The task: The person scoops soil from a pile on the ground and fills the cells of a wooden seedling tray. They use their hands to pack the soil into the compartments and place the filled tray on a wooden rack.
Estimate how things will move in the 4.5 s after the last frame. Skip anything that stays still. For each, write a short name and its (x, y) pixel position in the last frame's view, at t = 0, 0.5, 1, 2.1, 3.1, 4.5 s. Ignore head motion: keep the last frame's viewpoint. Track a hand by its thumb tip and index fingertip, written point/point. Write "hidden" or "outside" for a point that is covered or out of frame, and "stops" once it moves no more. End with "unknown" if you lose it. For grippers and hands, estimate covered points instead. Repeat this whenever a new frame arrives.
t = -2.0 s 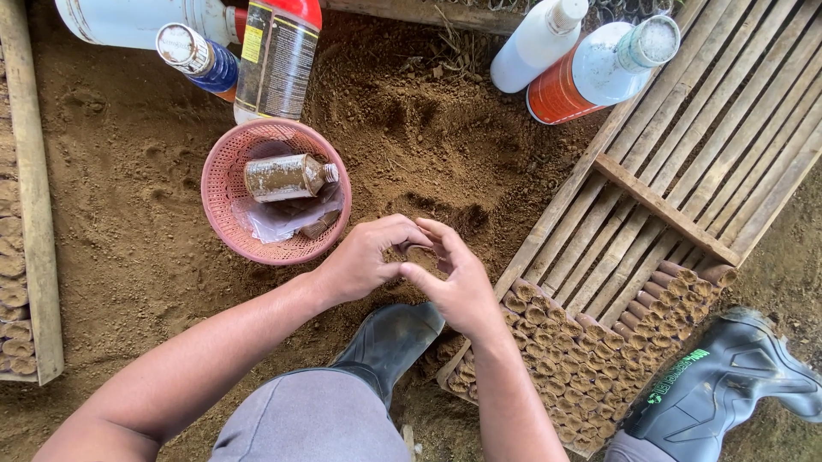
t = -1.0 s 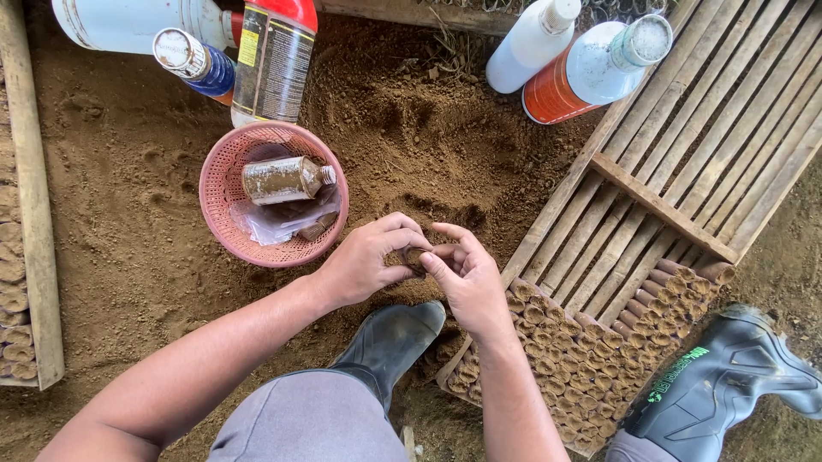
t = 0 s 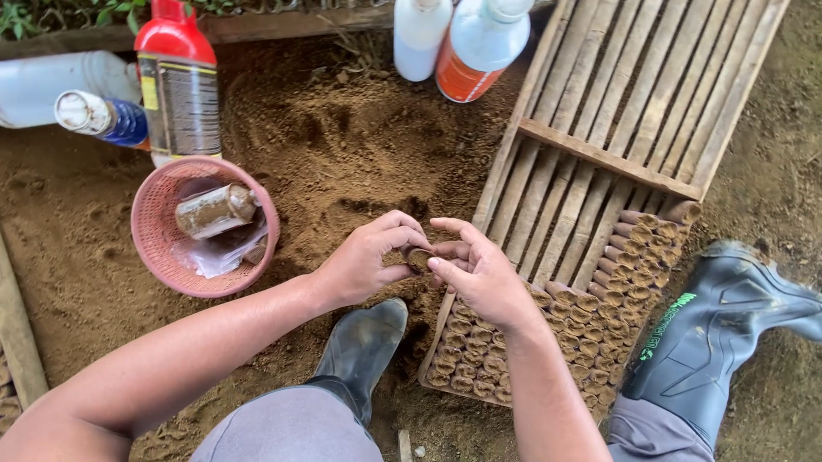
small soil-filled plastic seedling bag: (417, 258) (604, 237) (681, 206) (661, 215) stops
left hand: (424, 272)/(427, 250) (554, 255)/(573, 212) (620, 212)/(637, 195) (622, 217)/(639, 206) (521, 285)/(532, 273) (248, 245)/(255, 246)
right hand: (430, 264)/(432, 216) (625, 245)/(623, 207) (699, 209)/(697, 183) (678, 211)/(662, 205) (491, 281)/(479, 238) (296, 274)/(296, 244)

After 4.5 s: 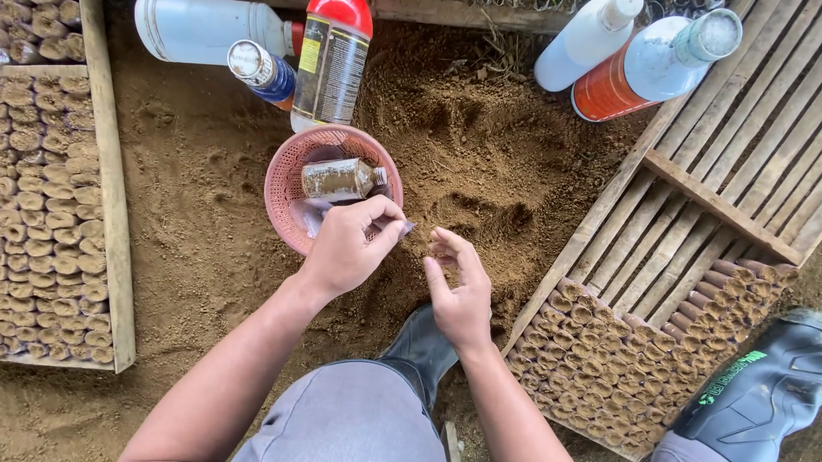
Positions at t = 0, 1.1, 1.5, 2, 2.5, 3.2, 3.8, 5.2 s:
small soil-filled plastic seedling bag: (403, 227) (445, 262) (450, 257) (455, 256) (451, 255) (457, 253) (457, 239) (452, 213)
left hand: (399, 224)/(406, 226) (438, 256)/(447, 232) (446, 254)/(444, 249) (450, 251)/(442, 248) (447, 249)/(437, 249) (450, 251)/(444, 250) (457, 244)/(455, 240) (446, 242)/(454, 231)
right hand: (429, 259)/(436, 231) (442, 263)/(445, 257) (444, 262)/(447, 261) (448, 260)/(454, 266) (449, 257)/(447, 258) (451, 256)/(452, 252) (457, 249)/(456, 247) (486, 262)/(469, 235)

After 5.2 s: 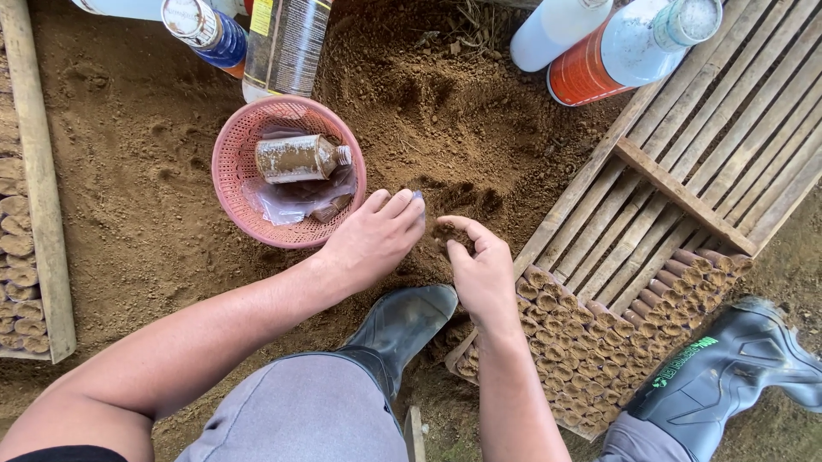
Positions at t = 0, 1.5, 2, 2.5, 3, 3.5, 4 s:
small soil-filled plastic seedling bag: (417, 196) (427, 215) (435, 237) (414, 240) (413, 247) (396, 232) (405, 237)
left hand: (411, 227)/(419, 216) (411, 243)/(418, 239) (419, 222)/(439, 208) (408, 195)/(433, 238) (409, 201)/(444, 240) (386, 180)/(420, 220) (396, 186)/(427, 230)
right hand: (451, 249)/(435, 221) (432, 239)/(434, 215) (442, 242)/(434, 211) (423, 234)/(424, 230) (409, 251)/(428, 237) (403, 257)/(411, 216) (432, 258)/(424, 252)

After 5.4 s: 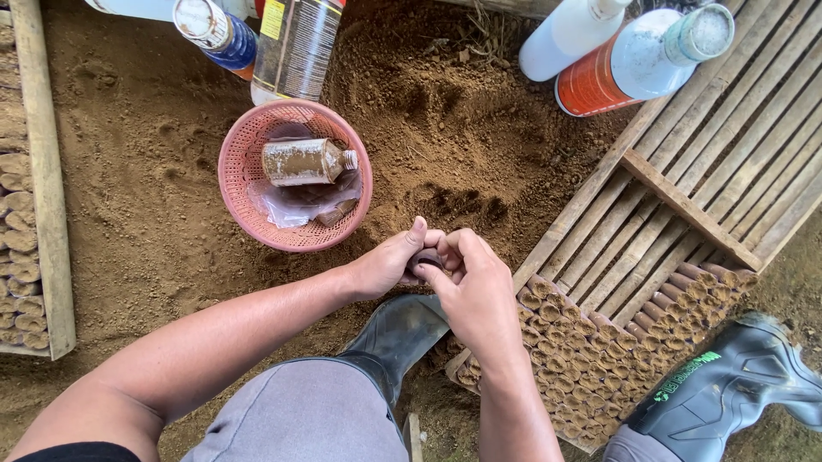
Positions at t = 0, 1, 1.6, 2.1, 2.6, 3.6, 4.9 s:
small soil-filled plastic seedling bag: (426, 262) (401, 235) (408, 247) (411, 251) (412, 252) (434, 254) (421, 259)
left hand: (426, 214)/(445, 264) (386, 186)/(422, 225) (405, 202)/(433, 241) (408, 205)/(429, 249) (409, 204)/(439, 245) (455, 276)/(463, 238) (440, 276)/(454, 250)
right hand: (420, 267)/(439, 256) (404, 284)/(406, 262) (430, 261)/(421, 245) (424, 257)/(424, 254) (424, 258)/(436, 261) (444, 258)/(461, 241) (427, 251)/(446, 216)

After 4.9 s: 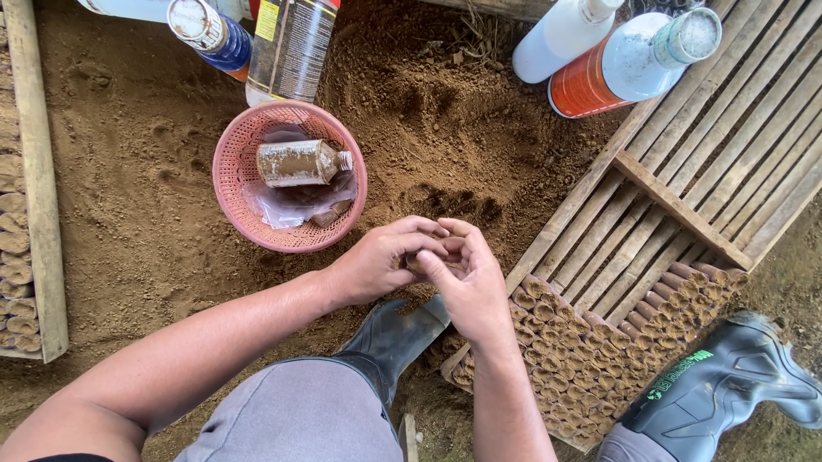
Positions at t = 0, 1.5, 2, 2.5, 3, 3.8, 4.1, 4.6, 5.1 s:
small soil-filled plastic seedling bag: (416, 261) (423, 257) (418, 261) (420, 260) (428, 259) (412, 238) (415, 240) (425, 251) (428, 252)
left hand: (436, 278)/(449, 252) (435, 269)/(447, 252) (436, 276)/(447, 255) (439, 279)/(447, 257) (434, 269)/(443, 248) (425, 257)/(436, 225) (415, 257)/(437, 229) (425, 260)/(450, 238) (430, 263)/(452, 244)
right hand: (423, 253)/(441, 218) (420, 252)/(438, 221) (422, 259)/(453, 214) (428, 251)/(449, 216) (416, 258)/(439, 218) (445, 263)/(437, 254) (447, 253)/(439, 235) (424, 253)/(441, 220) (424, 253)/(443, 217)

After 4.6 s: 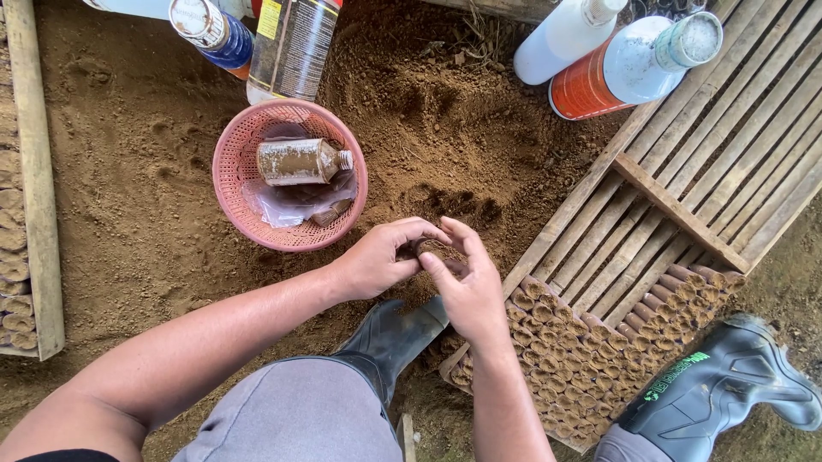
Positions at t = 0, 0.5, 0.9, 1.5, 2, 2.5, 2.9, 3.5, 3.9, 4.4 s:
small soil-filled plastic seedling bag: (425, 250) (428, 252) (429, 254) (428, 256) (428, 258) (432, 262) (428, 268) stops
left hand: (425, 259)/(450, 238) (431, 262)/(453, 243) (429, 264)/(449, 248) (428, 267)/(446, 242) (437, 270)/(449, 249) (434, 274)/(446, 248) (436, 277)/(444, 258) (438, 282)/(446, 262) (438, 290)/(451, 262) (441, 293)/(452, 270)
right hand: (424, 253)/(442, 220) (424, 252)/(443, 216) (431, 252)/(454, 211) (421, 259)/(450, 214) (437, 253)/(450, 219) (424, 263)/(449, 219) (426, 262)/(443, 217) (418, 271)/(440, 217) (419, 274)/(443, 217) (423, 278)/(445, 220)

